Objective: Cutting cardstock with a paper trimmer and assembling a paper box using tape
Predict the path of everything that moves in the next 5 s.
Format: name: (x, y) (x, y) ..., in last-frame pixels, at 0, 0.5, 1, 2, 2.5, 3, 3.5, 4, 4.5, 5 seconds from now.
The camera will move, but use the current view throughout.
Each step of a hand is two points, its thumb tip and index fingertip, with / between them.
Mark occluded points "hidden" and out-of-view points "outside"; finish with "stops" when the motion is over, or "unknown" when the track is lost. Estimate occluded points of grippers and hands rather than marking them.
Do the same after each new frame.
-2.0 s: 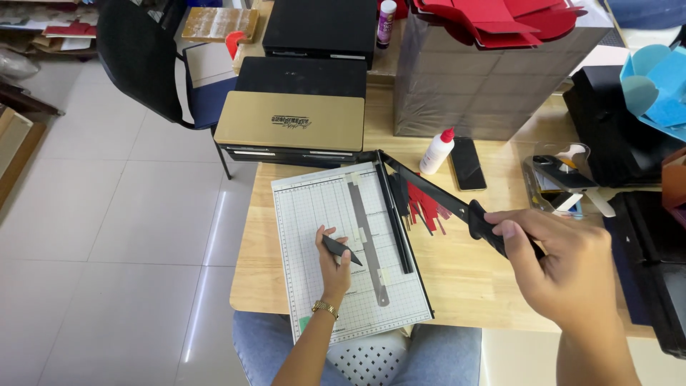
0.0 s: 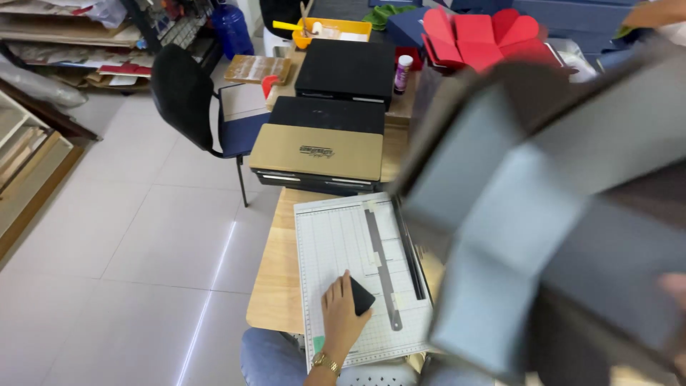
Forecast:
small black cardstock square: (360, 296) hidden hidden (341, 295) stops
black folded paper box with flaps: hidden (367, 318) (364, 325) (398, 363) (415, 372) outside (389, 374) (382, 385) outside outside
blue corner punch: (562, 320) (562, 320) (562, 320) (565, 326) (518, 329) (436, 333) (432, 276) (422, 289) (416, 291) (451, 286)
left hand: (374, 312)/(347, 282) (231, 304)/(299, 252) (284, 322)/(285, 294) (345, 325)/(356, 329) (372, 317)/(381, 321) (405, 342)/(382, 339) (387, 295)/(380, 301) (391, 305)/(388, 308) (394, 303)/(396, 306) (390, 311)/(393, 311)

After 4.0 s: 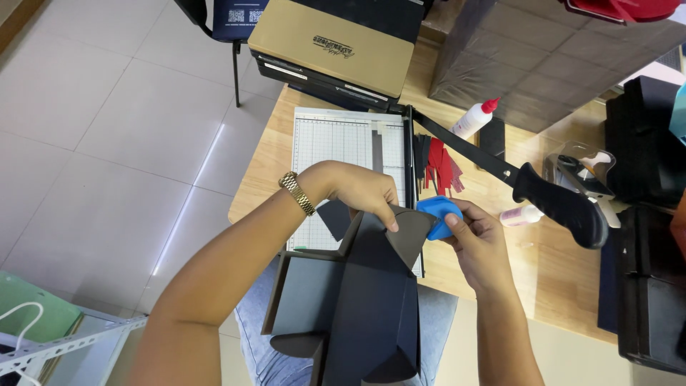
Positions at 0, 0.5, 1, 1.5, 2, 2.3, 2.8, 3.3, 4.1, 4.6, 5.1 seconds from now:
black folded paper box with flaps: (367, 300) (370, 303) (369, 313) (374, 301) (362, 281) (346, 296) (339, 312) (341, 313) (341, 314) (344, 314) (358, 308)
blue corner punch: (438, 217) (432, 217) (470, 220) (436, 262) (473, 244) (457, 212) (419, 218) (413, 225) (412, 223) (412, 224) (439, 245)
left hand: (393, 227)/(388, 230) (395, 227)/(396, 230) (389, 234)/(390, 235) (346, 205)/(379, 226) (376, 224)/(368, 231) (381, 245)/(352, 243) (383, 256)/(361, 263) (384, 251)/(363, 259) (386, 249)/(365, 258) (385, 248)/(367, 258) (384, 258)/(390, 266)
right hand: (445, 213)/(439, 200) (436, 212)/(430, 206) (482, 212)/(467, 214) (447, 255)/(430, 251) (483, 250)/(472, 233) (466, 209)/(464, 196) (431, 210)/(423, 201) (423, 215)/(412, 211) (423, 210)/(412, 209) (416, 216)/(410, 214) (451, 218)/(406, 222)

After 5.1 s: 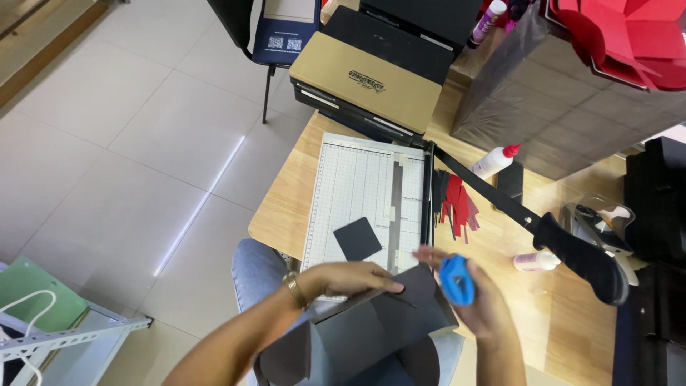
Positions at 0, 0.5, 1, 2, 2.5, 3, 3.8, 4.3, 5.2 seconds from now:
black folded paper box with flaps: (370, 332) (359, 340) (380, 326) (380, 313) (398, 318) (401, 312) (396, 307) (384, 306) (380, 318)
blue corner punch: (457, 280) (429, 314) (458, 306) (469, 232) (456, 239) (490, 243) (440, 276) (461, 282) (450, 239)
left hand: (401, 286)/(403, 295) (307, 306)/(358, 286) (356, 284)/(365, 285) (374, 240)/(382, 245) (387, 246)/(396, 254) (380, 242)/(392, 241) (410, 269)/(411, 249) (397, 256)/(396, 250) (410, 248)/(413, 234)
right hand: (469, 255)/(424, 254) (442, 294)/(413, 307) (477, 294)/(439, 298) (483, 236)/(474, 227) (467, 243)/(461, 225) (511, 246)/(494, 236) (462, 283)/(445, 267) (480, 299)/(475, 273) (462, 237)/(459, 223)

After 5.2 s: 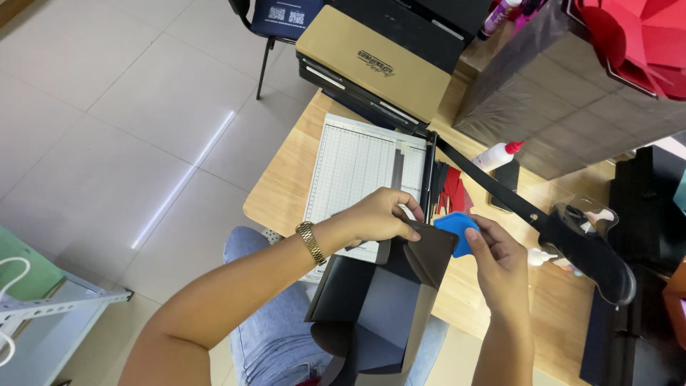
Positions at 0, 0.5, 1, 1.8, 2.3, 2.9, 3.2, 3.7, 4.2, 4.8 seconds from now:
black folded paper box with flaps: (384, 306) (386, 304) (381, 301) (380, 303) (381, 308) (381, 307) (384, 308) (384, 309) (373, 325) (383, 306)
blue corner punch: (458, 232) (454, 230) (451, 232) (448, 233) (450, 230) (450, 232) (453, 233) (454, 235) (433, 251) (449, 260)
left hand: (419, 237)/(422, 223) (417, 236)/(416, 221) (415, 239)/(416, 224) (414, 240)/(414, 224) (414, 238)/(415, 224) (416, 238)/(415, 223) (418, 238)/(415, 222) (419, 241)/(417, 223) (393, 264)/(390, 255) (365, 272)/(372, 279)
right hand: (471, 230)/(467, 216) (464, 234)/(465, 217) (458, 234)/(457, 219) (458, 232)/(452, 222) (459, 230)/(456, 219) (459, 231)/(455, 219) (462, 231)/(458, 219) (465, 232)/(458, 225) (451, 260)/(417, 245) (465, 273)/(435, 254)

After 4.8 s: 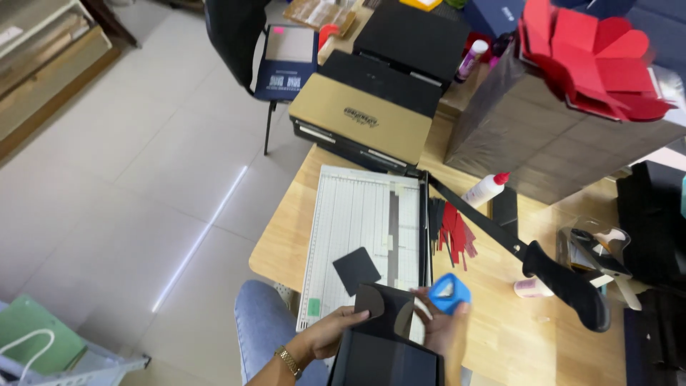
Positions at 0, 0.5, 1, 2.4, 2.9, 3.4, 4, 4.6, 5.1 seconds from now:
black folded paper box with flaps: (388, 345) (349, 315) (377, 358) (389, 367) (386, 361) (399, 360) (397, 361) (400, 366) (395, 366)
blue corner punch: (449, 293) (484, 278) (452, 268) (479, 296) (502, 309) (529, 324) (533, 312) (482, 287) (464, 286)
left hand: (368, 312)/(375, 318) (343, 248)/(354, 240) (405, 304)/(379, 311) (413, 327)/(419, 333) (323, 309)/(380, 305) (360, 358)/(392, 303) (388, 285)/(390, 286) (394, 297)/(373, 298) (405, 293)/(386, 296)
right hand: (465, 305)/(436, 287) (499, 287)/(501, 268) (470, 263)/(461, 246) (504, 291)/(460, 280) (521, 308)/(487, 300) (556, 330)/(513, 308) (572, 324)/(528, 303) (506, 287)/(483, 277) (483, 291)/(476, 277)

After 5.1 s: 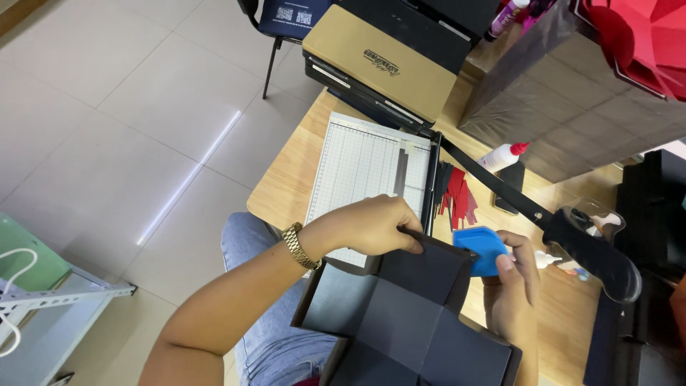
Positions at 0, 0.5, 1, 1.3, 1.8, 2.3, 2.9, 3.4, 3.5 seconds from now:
black folded paper box with flaps: (402, 320) (418, 313) (395, 314) (391, 315) (398, 306) (395, 307) (398, 305) (390, 306) (389, 307)
blue corner punch: (480, 250) (484, 270) (503, 284) (476, 233) (472, 226) (462, 223) (457, 220) (452, 226) (453, 227)
left hand: (420, 251)/(400, 252) (419, 242)/(419, 245) (418, 255)/(418, 252) (422, 250)/(407, 249) (426, 234)/(426, 230) (419, 233)/(422, 229) (417, 233)/(417, 230) stops
right hand: (501, 257)/(493, 243) (511, 281)/(484, 279) (517, 295)/(508, 273) (496, 235)/(485, 220) (496, 225)/(479, 211) (480, 222)/(468, 211) (474, 217)/(464, 210) (464, 225)/(455, 217) (464, 227)/(455, 219)

